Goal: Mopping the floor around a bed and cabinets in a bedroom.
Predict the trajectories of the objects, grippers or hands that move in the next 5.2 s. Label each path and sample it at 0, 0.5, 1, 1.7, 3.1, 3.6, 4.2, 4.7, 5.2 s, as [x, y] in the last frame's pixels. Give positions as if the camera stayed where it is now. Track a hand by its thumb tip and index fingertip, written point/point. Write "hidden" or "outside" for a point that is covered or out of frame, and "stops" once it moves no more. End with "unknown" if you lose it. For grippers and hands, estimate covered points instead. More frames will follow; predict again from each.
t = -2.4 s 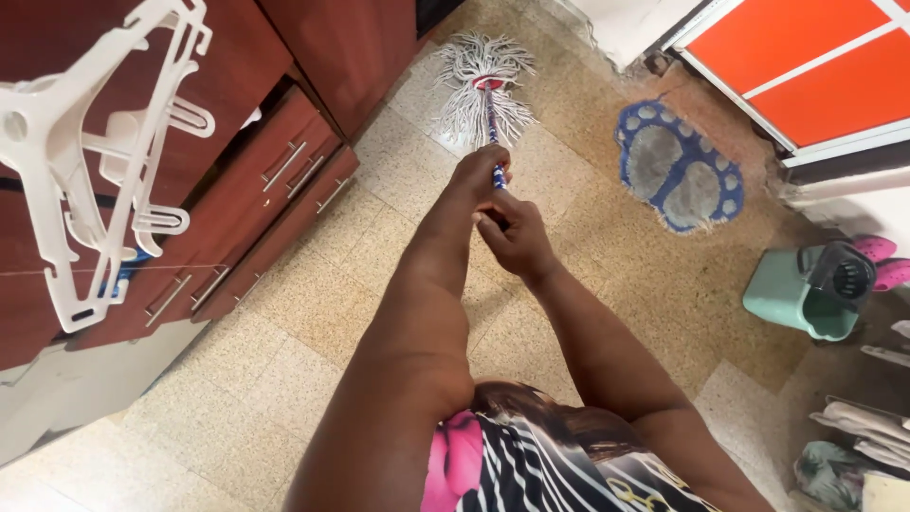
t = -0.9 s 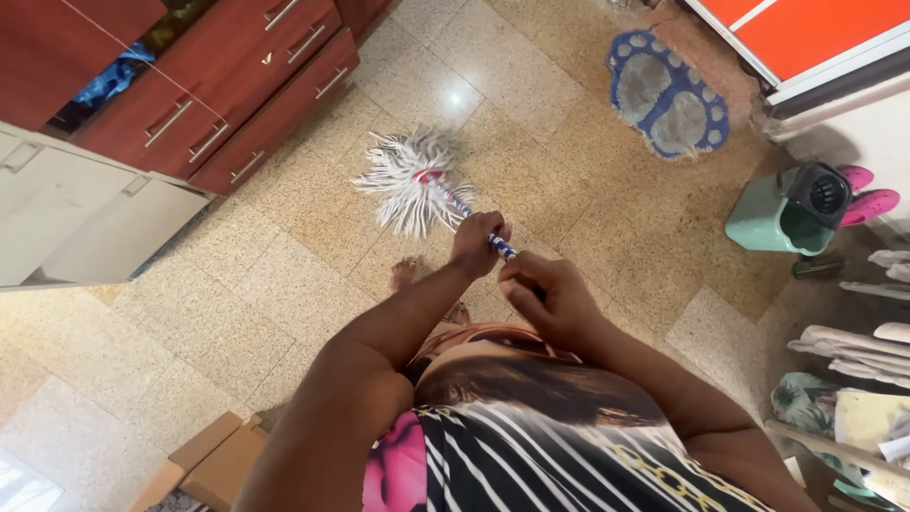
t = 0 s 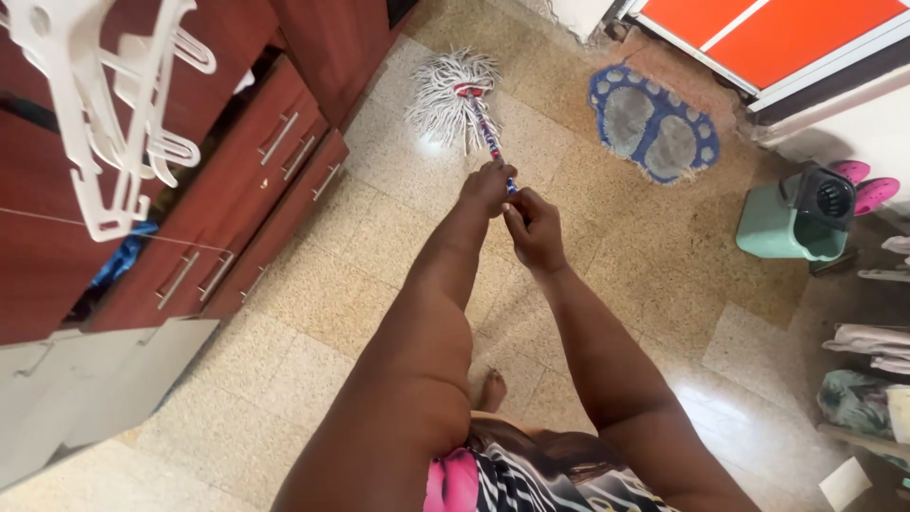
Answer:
white string mop with patterned handle: [468, 104] [465, 189] [533, 424] [546, 395] [523, 255] [567, 468] [571, 407] [544, 309] [540, 190]
left hand: [510, 200]/[511, 172] [541, 261]/[530, 254] [633, 453]/[616, 444] [619, 423]/[617, 414] [582, 319]/[574, 316] [655, 476]/[641, 467] [637, 428]/[618, 426] [619, 363]/[597, 359] [595, 257]/[577, 258]
right hand: [505, 206]/[506, 210] [538, 281]/[535, 286] outside outside [591, 376]/[589, 373] outside outside [627, 428]/[624, 420] [588, 279]/[587, 280]

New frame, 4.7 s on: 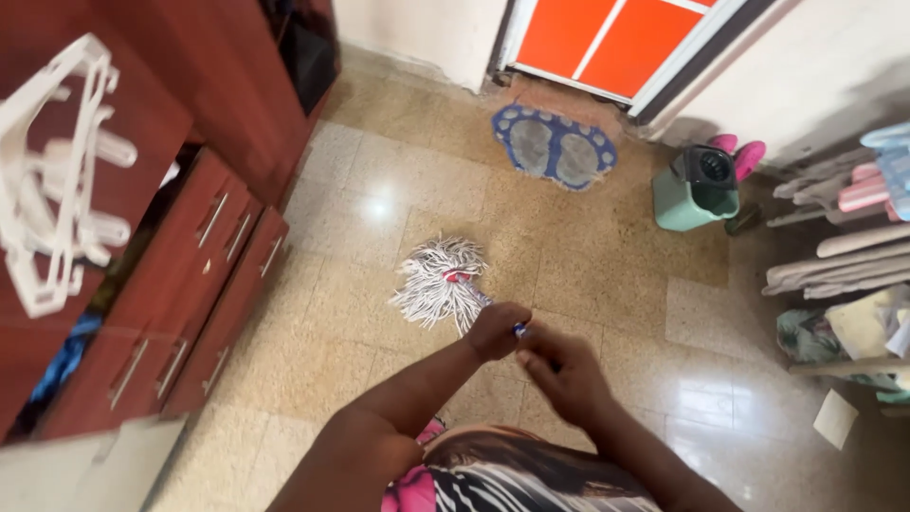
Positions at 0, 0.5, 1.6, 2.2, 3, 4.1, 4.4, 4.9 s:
white string mop with patterned handle: [454, 283] [438, 190] [454, 389] [452, 370] [475, 186] [427, 376] [418, 425] [456, 360]
left hand: [538, 325]/[521, 326] [506, 242]/[493, 247] [533, 451]/[524, 441] [514, 426]/[521, 419] [504, 268]/[509, 263] [473, 478]/[469, 461] outside [482, 438]/[482, 437]
right hand: [525, 356]/[524, 352] [479, 245]/[481, 248] [542, 508]/[539, 510] [499, 501]/[500, 500] [480, 267]/[480, 271] outside outside [428, 483]/[428, 485]

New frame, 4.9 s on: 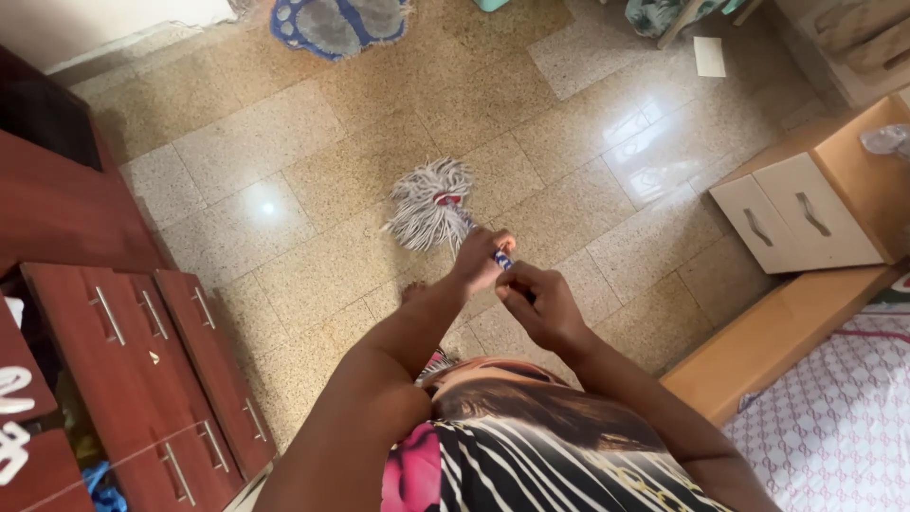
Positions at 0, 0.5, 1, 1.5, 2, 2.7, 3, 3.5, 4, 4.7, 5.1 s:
white string mop with patterned handle: [445, 206] [386, 61] [379, 42] [375, 155] [380, 251] [383, 142] [397, 67] [404, 0] [376, 137] [401, 204] [418, 165]
left hand: [509, 254]/[508, 252] [433, 147]/[431, 134] [426, 151]/[426, 140] [446, 259]/[434, 248] [445, 323]/[448, 322] [429, 223]/[432, 227] [436, 168]/[437, 170] [443, 126]/[440, 118] [427, 247]/[428, 235] [440, 305]/[445, 299] [448, 265]/[454, 260]
right hand: [500, 294]/[500, 296] [376, 127]/[378, 130] [366, 135]/[369, 142] [401, 266]/[405, 271] [412, 357]/[415, 348] [384, 239]/[384, 238] [405, 163]/[404, 166] [422, 106]/[417, 110] [399, 235]/[398, 236] [404, 324]/[403, 318] [409, 270]/[408, 268]

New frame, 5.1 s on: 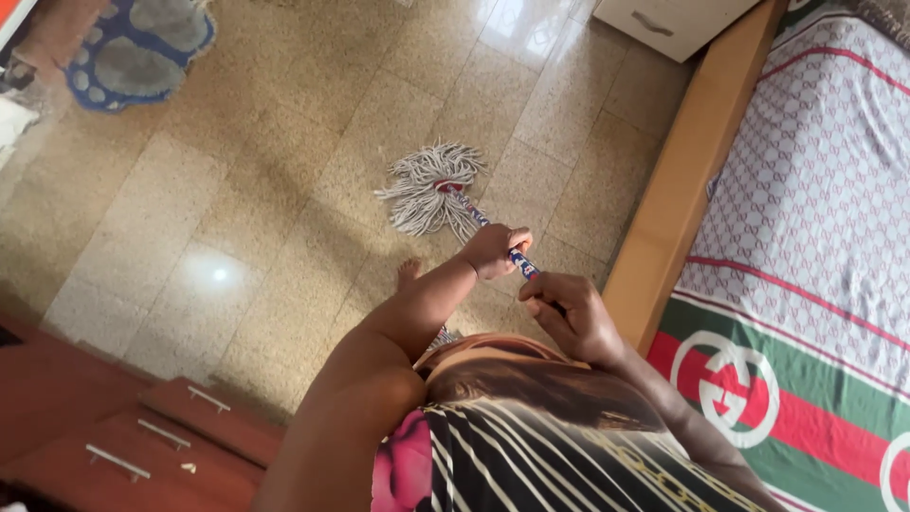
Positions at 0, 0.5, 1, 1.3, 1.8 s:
white string mop with patterned handle: [446, 193] [402, 50] [420, 74] [433, 119] [488, 86]
left hand: [519, 255]/[522, 248] [472, 144]/[470, 139] [469, 182]/[467, 161] [488, 240]/[487, 231] [541, 181]/[536, 174]
right hand: [532, 301]/[528, 299] [452, 145]/[451, 146] [459, 175]/[456, 178] [489, 257]/[490, 259] [564, 209]/[559, 206]

